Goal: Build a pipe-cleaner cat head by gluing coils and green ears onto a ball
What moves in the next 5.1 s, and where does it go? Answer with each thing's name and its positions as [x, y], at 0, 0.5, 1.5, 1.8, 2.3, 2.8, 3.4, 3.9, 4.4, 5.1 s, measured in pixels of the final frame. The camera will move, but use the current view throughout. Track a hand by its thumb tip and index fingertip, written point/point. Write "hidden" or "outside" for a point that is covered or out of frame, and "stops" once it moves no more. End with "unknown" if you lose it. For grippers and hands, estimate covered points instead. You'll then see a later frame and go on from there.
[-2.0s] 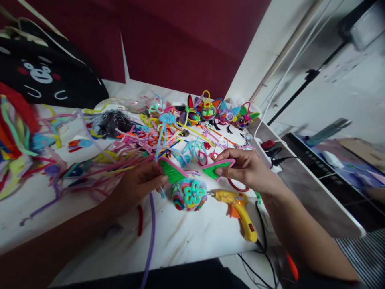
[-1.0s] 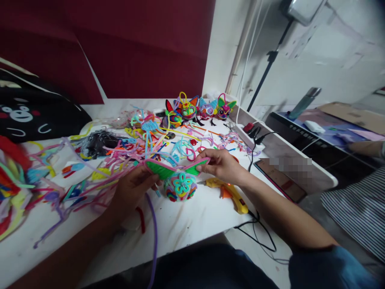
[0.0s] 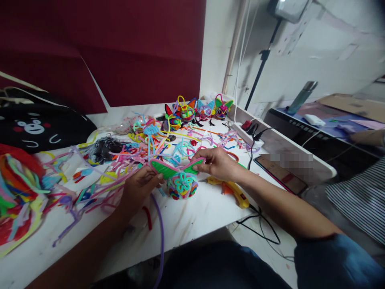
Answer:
left hand: [164, 176]/[160, 177] [168, 176]/[163, 177] [169, 175]/[166, 173] [168, 175]/[165, 175] [168, 176]/[166, 175] [168, 176]/[166, 173] [169, 175]/[164, 176] [169, 175]/[165, 177] [164, 174]/[155, 188] [183, 199]/[181, 164]

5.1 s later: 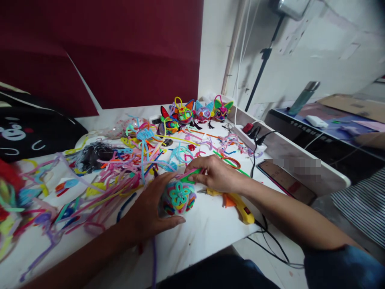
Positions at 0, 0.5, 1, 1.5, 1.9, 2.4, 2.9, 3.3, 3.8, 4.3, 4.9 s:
green triangular ear with pink edge: [189, 176] [192, 169] [200, 168] stops
yellow hot glue gun: [233, 199] [233, 199] [233, 199] [233, 199] [232, 193] [239, 187] [235, 194] [228, 194] [225, 195] stops
left hand: [179, 215]/[177, 175] [178, 214]/[176, 178] [177, 212]/[175, 181] [176, 209]/[174, 178] [177, 211]/[174, 179] [177, 212]/[176, 185] stops
right hand: [191, 178]/[185, 176] [193, 170]/[187, 170] [205, 164]/[197, 161] [233, 182]/[229, 183] [233, 206]/[241, 205] [242, 202]/[246, 197] [223, 211]/[222, 201] [219, 210]/[218, 194] [216, 208]/[214, 194] [215, 209]/[213, 197] [218, 208]/[216, 196]

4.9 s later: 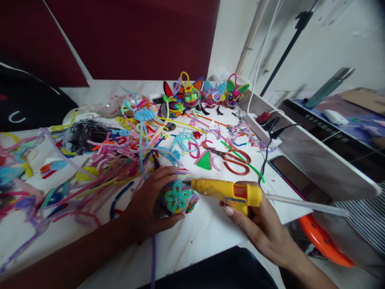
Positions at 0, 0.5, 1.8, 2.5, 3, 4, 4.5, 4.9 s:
yellow hot glue gun: [231, 193] [238, 194] [232, 196] [240, 196] [233, 196] [229, 197] [235, 197] [240, 196]
right hand: [229, 210]/[228, 197] [236, 211]/[236, 193] [230, 213]/[227, 198] [237, 213]/[236, 196] [229, 212]/[228, 199] [227, 214]/[225, 203] [233, 214]/[231, 202] [236, 212]/[234, 200]

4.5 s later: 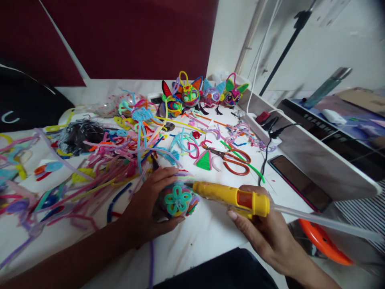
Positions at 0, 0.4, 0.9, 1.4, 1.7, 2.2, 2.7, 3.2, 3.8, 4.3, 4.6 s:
green triangular ear with pink edge: [205, 161] [205, 161] [205, 161] [205, 161] [205, 161] [205, 161] [205, 161] [205, 161] [203, 162] [201, 163] [194, 172]
yellow hot glue gun: [236, 198] [241, 198] [240, 197] [229, 198] [234, 199] [240, 199] [250, 195] [233, 191] [229, 199] stops
right hand: [234, 216]/[232, 203] [236, 214]/[235, 201] [238, 213]/[239, 197] [227, 216]/[225, 203] [232, 215]/[229, 201] [237, 215]/[237, 200] [245, 212]/[245, 196] [239, 198]/[244, 199] [207, 162]/[202, 159] [205, 164]/[204, 161] [197, 176]/[192, 174]

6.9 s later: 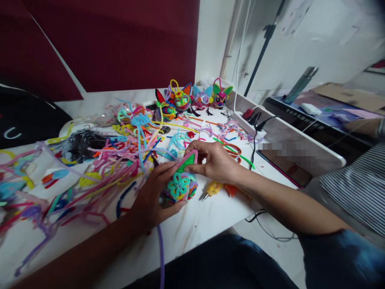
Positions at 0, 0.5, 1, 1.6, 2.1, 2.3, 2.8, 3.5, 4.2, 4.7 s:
right hand: [187, 170]/[187, 161] [188, 170]/[190, 162] [188, 170]/[190, 163] [187, 170]/[190, 163] [187, 171]/[192, 164] [187, 170]/[192, 163] [191, 171]/[186, 154] [196, 169]/[191, 157] [195, 170]/[195, 162] [197, 170]/[195, 164]

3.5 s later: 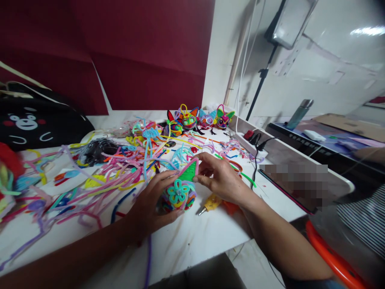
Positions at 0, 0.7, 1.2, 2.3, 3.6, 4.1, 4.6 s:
right hand: [196, 178]/[192, 166] [195, 179]/[195, 170] [196, 179]/[195, 173] [193, 180]/[195, 175] stops

